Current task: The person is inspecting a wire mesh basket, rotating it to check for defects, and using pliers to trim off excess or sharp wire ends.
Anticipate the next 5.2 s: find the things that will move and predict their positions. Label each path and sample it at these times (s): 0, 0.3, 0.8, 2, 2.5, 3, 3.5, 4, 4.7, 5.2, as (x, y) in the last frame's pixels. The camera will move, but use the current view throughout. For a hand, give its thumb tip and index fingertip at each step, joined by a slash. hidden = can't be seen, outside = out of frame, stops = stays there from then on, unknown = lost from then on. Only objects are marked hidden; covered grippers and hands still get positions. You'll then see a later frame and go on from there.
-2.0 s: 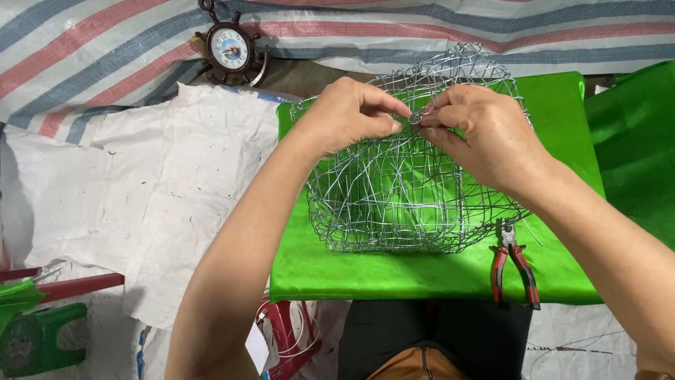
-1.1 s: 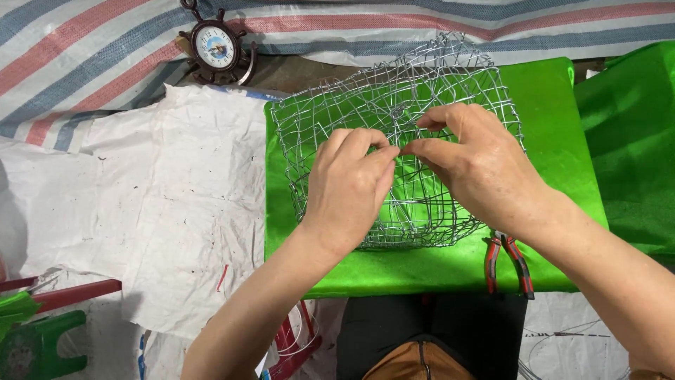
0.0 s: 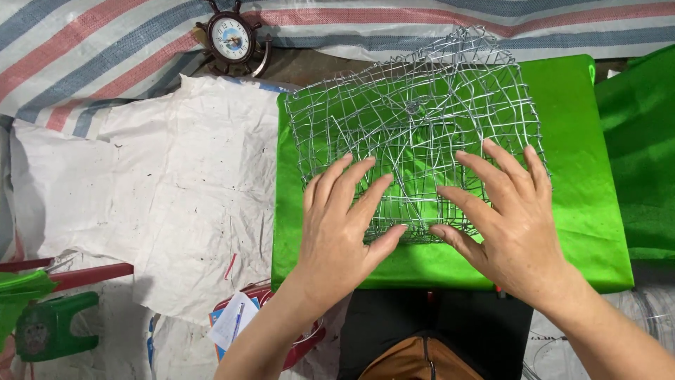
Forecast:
wire mesh basket: (416, 139) (419, 163) (428, 190) (426, 199) (424, 197) (423, 191) (428, 197) stops
left hand: (402, 224)/(388, 179) (403, 265)/(396, 242) (408, 311)/(397, 295) (414, 307)/(409, 295) (455, 323)/(434, 314) (448, 312)/(433, 305) (443, 333)/(409, 294) (428, 302)/(403, 269) (394, 289)/(392, 274) (423, 296)/(403, 275)
right hand: (430, 227)/(442, 190) (425, 270)/(441, 239) (426, 309)/(445, 283) (446, 323)/(472, 298) (488, 321)/(469, 292) (468, 312)/(465, 285) (451, 300)/(466, 282) (449, 297)/(466, 280) (449, 297)/(465, 280) (446, 304)/(463, 282)

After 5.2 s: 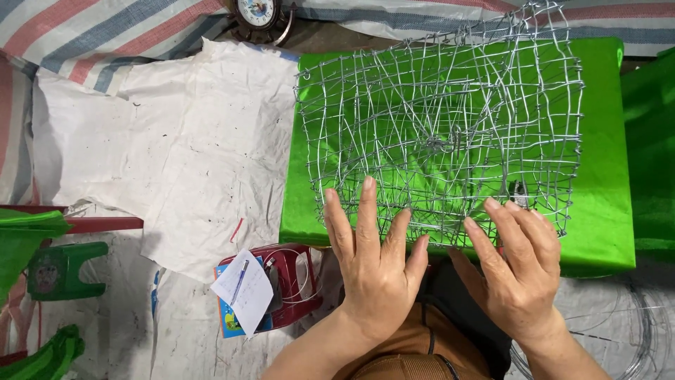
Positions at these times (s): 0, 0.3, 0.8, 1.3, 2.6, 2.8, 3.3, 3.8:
left hand: (427, 231)/(410, 212) (433, 229)/(418, 211) (429, 225)/(425, 210) (427, 229)/(424, 212) (428, 234)/(416, 215) (428, 236)/(414, 217) (432, 242)/(414, 210) (432, 238)/(421, 213)
right hand: (448, 245)/(468, 222) (456, 243)/(467, 220) (454, 259)/(480, 217) (438, 223)/(436, 209) (431, 220)/(432, 196) (426, 233)/(410, 198) (424, 259)/(434, 203) (423, 266)/(428, 202)

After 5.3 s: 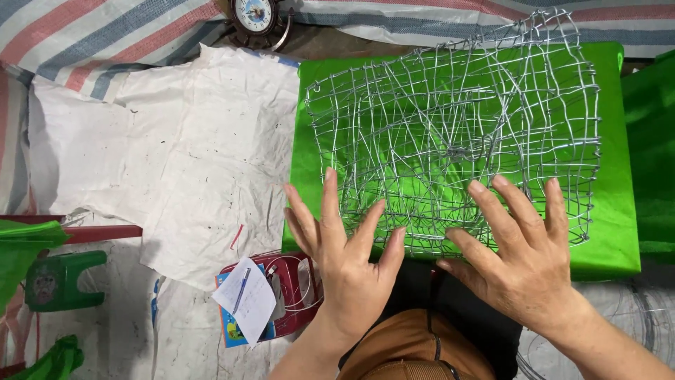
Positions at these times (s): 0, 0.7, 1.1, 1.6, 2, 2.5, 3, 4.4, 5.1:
wire mesh basket: (456, 141) (456, 142) (453, 117) (454, 98) (456, 88) (456, 83) (452, 99) stops
left hand: (402, 226)/(389, 204) (384, 191)/(380, 154) (388, 150)/(387, 116) (380, 134)/(369, 98) (383, 140)/(380, 118) (452, 136)/(452, 126) (386, 100)/(398, 96) (388, 109)/(396, 117) (382, 104)/(392, 103)
right hand: (432, 257)/(453, 232) (444, 254)/(460, 210) (473, 191)/(507, 136) (508, 237)/(532, 225) (508, 236)/(524, 233) (520, 239)/(533, 240) (543, 227)/(564, 232) (426, 186)/(437, 141) (425, 183)/(437, 139)

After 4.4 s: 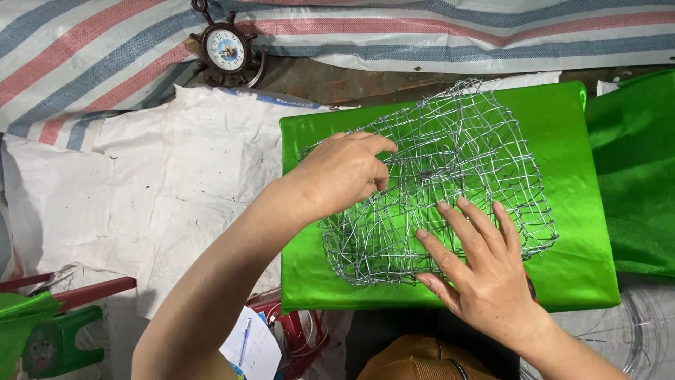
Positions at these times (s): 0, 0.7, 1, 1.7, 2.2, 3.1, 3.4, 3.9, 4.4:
left hand: (370, 189)/(379, 195) (364, 183)/(374, 185) (374, 172)/(382, 179) (372, 168)/(382, 182) (388, 169)/(390, 176) (374, 198)/(388, 186) (387, 247)/(394, 236) (414, 282)/(406, 235) (417, 285)/(411, 231)
right hand: (414, 273)/(420, 236) (413, 273)/(420, 236) (412, 273)/(421, 236) (413, 275)/(422, 235) (416, 273)/(424, 236) (471, 258)/(477, 230) (423, 283)/(424, 255) (420, 283)/(424, 244) (419, 279)/(422, 242)

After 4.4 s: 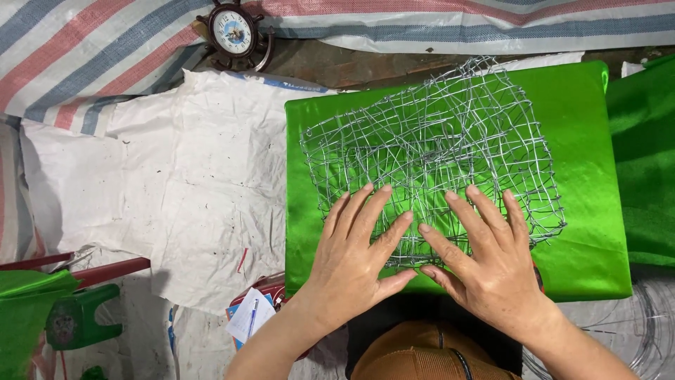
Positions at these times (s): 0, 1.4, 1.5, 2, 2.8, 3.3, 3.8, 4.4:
left hand: (416, 270)/(410, 215) (388, 251)/(376, 207) (386, 251)/(375, 205) (384, 250)/(384, 212) (386, 250)/(388, 241) (380, 260)/(369, 225) (409, 245)/(391, 199) (457, 278)/(448, 219)
right hand: (418, 264)/(422, 227) (407, 257)/(411, 235) (407, 256)/(411, 234) (409, 256)/(413, 234) (404, 257)/(401, 239) (419, 253)/(416, 235) (470, 242)/(481, 205) (440, 253)/(456, 187)

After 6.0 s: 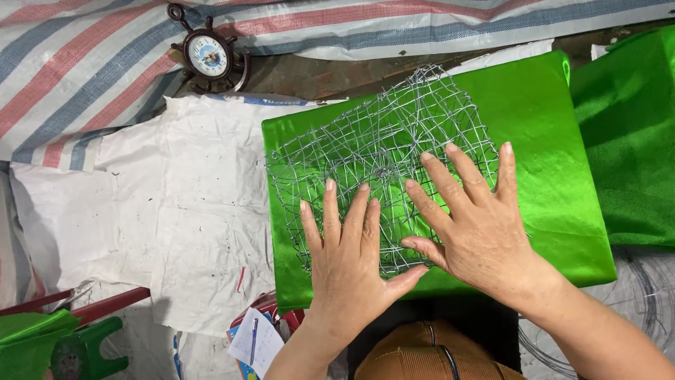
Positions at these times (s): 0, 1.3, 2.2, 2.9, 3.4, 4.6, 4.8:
left hand: (428, 264)/(374, 204) (423, 269)/(386, 218) (436, 284)/(400, 231) (449, 280)/(405, 221) (450, 280)/(407, 222) (428, 284)/(399, 257) (440, 296)/(421, 283)
right hand: (396, 244)/(407, 185) (405, 246)/(408, 190) (463, 225)/(459, 194) (451, 234)/(445, 208) (450, 234)/(446, 209) (468, 244)/(474, 228) (466, 251)/(486, 250)

